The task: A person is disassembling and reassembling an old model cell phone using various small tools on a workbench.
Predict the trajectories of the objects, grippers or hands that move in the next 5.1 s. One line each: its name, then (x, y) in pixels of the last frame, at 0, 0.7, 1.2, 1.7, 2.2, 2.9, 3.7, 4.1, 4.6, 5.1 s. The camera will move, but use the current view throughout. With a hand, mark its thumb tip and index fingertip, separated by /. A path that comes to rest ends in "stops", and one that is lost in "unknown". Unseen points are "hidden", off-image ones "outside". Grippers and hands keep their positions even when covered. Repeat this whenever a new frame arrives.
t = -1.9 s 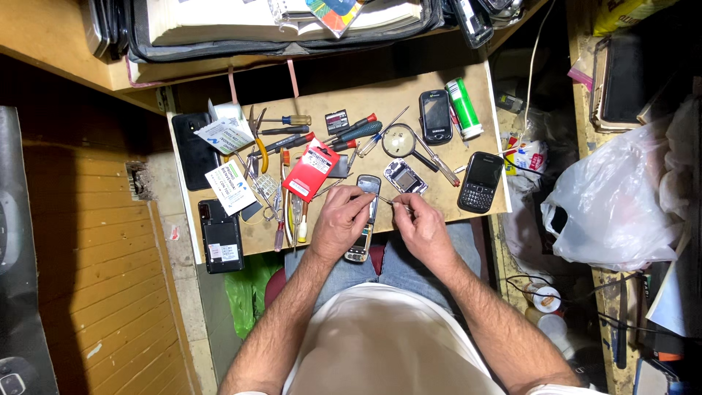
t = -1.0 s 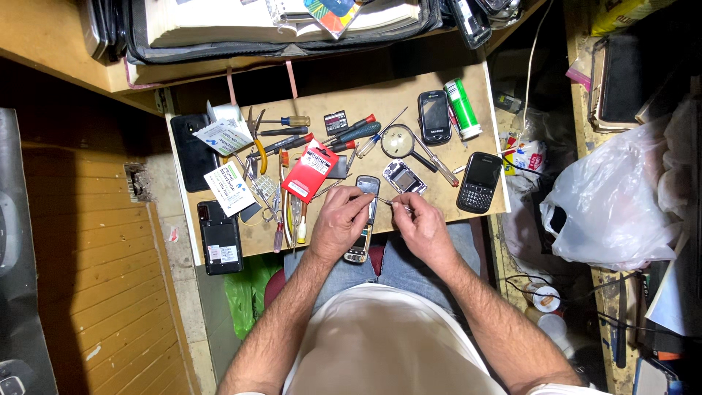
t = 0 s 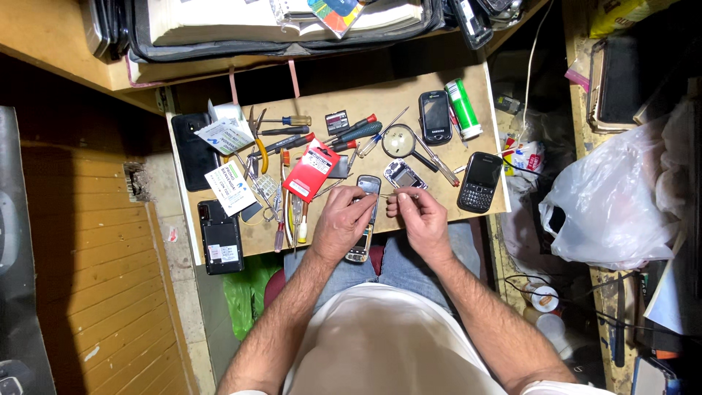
thin precision screwdriver: (393, 196) (394, 197) (394, 198) (404, 202) (403, 186) (381, 175) (451, 192) (440, 180) (447, 176) (448, 176)
left hand: (372, 203)/(377, 198) (372, 205)/(378, 199) (371, 205)/(377, 199) (370, 202)/(373, 196) (368, 203)/(372, 198) (363, 204)/(364, 188) stops
right hand: (402, 195)/(396, 190) (401, 197)/(395, 192) (400, 197)/(394, 192) (401, 199)/(392, 199) (385, 201)/(382, 196) (375, 198)/(381, 195) (436, 192)/(440, 187) (409, 187)/(413, 185) (419, 183)/(418, 177) (409, 197)/(425, 175)

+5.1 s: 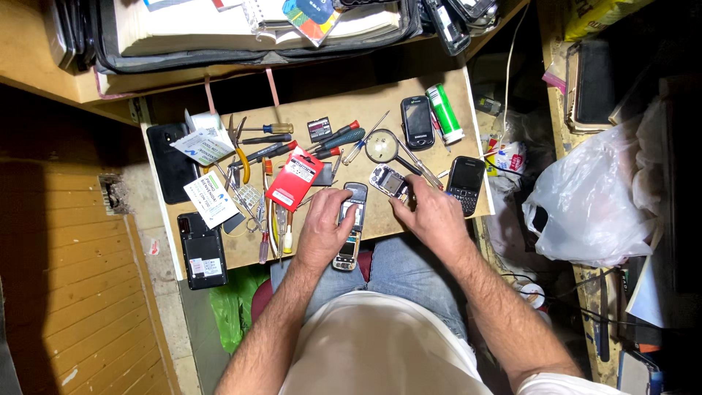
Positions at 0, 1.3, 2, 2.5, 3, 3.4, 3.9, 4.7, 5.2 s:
thin precision screwdriver: (432, 181) (407, 200) (390, 190) (388, 191) (385, 193) (379, 202) (384, 200) (386, 191) (370, 193)
white phone housing with circuit board: (392, 184) (397, 168) stops
left hand: (355, 207)/(353, 193) (350, 204)/(355, 192) (368, 219)/(352, 187) stops
right hand: (394, 203)/(409, 180) (402, 200)/(389, 194) (390, 188)/(383, 185) (383, 188)/(376, 187) (380, 190)/(373, 190) (375, 200)/(368, 196) (377, 195)/(371, 192) (381, 189)/(375, 186) (362, 191)/(357, 189)

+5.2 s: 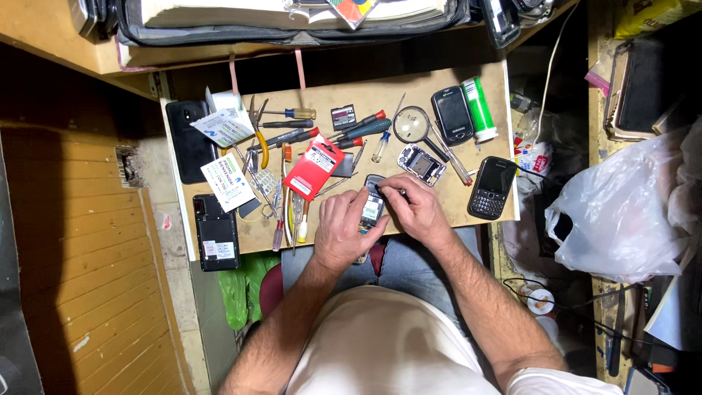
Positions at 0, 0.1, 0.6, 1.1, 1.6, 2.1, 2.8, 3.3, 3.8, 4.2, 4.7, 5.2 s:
thin precision screwdriver: (393, 190) (392, 189) (392, 190) (389, 189) (390, 192) (390, 190) (393, 191) (392, 190) (380, 202) (381, 204) (380, 201) (384, 199)
right hand: (384, 187)/(379, 185) (383, 186)/(378, 183) (385, 188)/(379, 186) (381, 186)/(377, 187) (383, 189)/(376, 187) (384, 185)/(378, 185) (386, 187)/(380, 186) (384, 186)/(378, 187) (376, 202)/(369, 195) stops

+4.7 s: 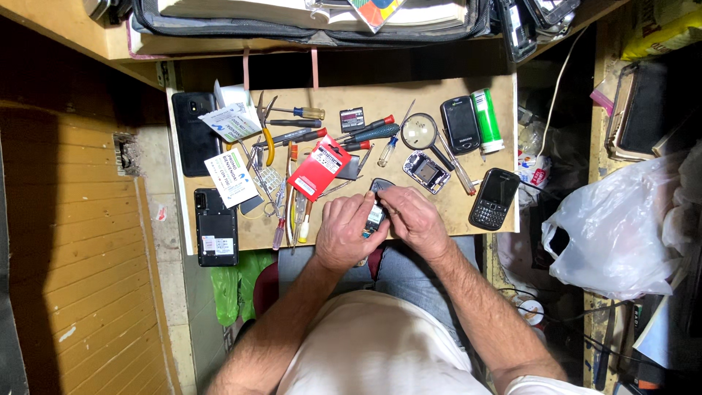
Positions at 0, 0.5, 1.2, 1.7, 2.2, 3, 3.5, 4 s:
thin precision screwdriver: (385, 205) (389, 204) (387, 205) (395, 200) (404, 195) stops
left hand: (386, 219)/(372, 195) (387, 219)/(374, 194) (387, 218)/(374, 195) (387, 219)/(373, 194) (376, 209)/(371, 194) (370, 193)/(371, 190) (375, 197)/(378, 191) (366, 205)/(372, 196)
right hand: (384, 201)/(376, 195) (384, 202)/(377, 198) (383, 203)/(376, 199) (391, 195)/(383, 193) (398, 189)/(390, 186) stops

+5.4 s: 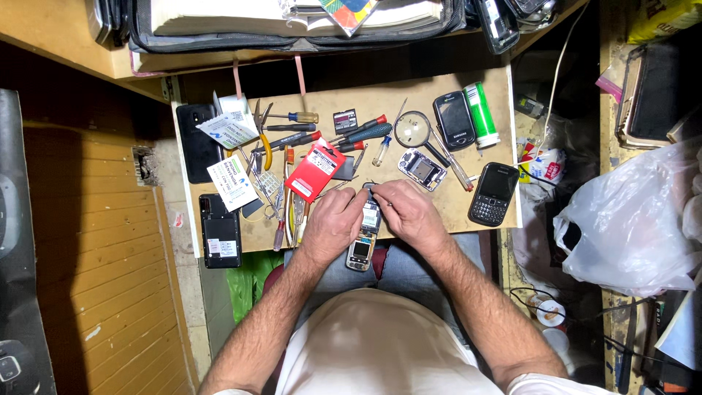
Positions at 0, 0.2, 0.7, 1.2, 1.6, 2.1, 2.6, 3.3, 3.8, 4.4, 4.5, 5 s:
thin precision screwdriver: (378, 197) (378, 198) (378, 196) (397, 192) (397, 192) (390, 193) (391, 196) (389, 196) (380, 199) (375, 193) stops
left hand: (358, 204)/(367, 194) (358, 205)/(367, 194) (349, 206)/(365, 196) (383, 226)/(363, 189) (383, 221)/(366, 188) (389, 226)/(364, 190) (391, 237)/(374, 208) (390, 236)/(373, 207) (389, 237)/(373, 209) (368, 207)/(364, 195) (365, 204)/(366, 195) (369, 200)/(374, 191)
right hand: (375, 195)/(370, 191) (375, 195)/(371, 191) (374, 195)/(369, 190) (390, 189)/(382, 185) (387, 188)/(381, 185) (381, 191)/(376, 188) (380, 194)/(376, 192) (380, 195)/(377, 193) (371, 198)/(369, 196) (364, 193)/(363, 191) (361, 194)/(362, 194) (367, 206)/(374, 196)

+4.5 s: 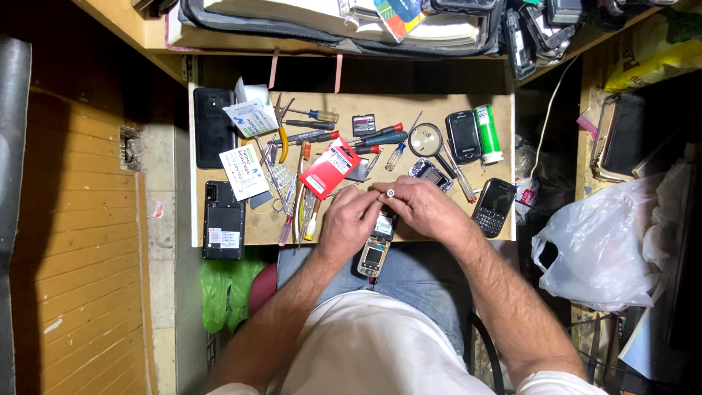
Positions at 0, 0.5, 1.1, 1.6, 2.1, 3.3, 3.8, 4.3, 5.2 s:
right hand: (379, 193)/(376, 195) (381, 206)/(387, 197) (385, 200)/(400, 203) (388, 203)/(397, 201) (382, 201)/(392, 200) (379, 199)/(395, 203) (384, 197)/(393, 200) stops

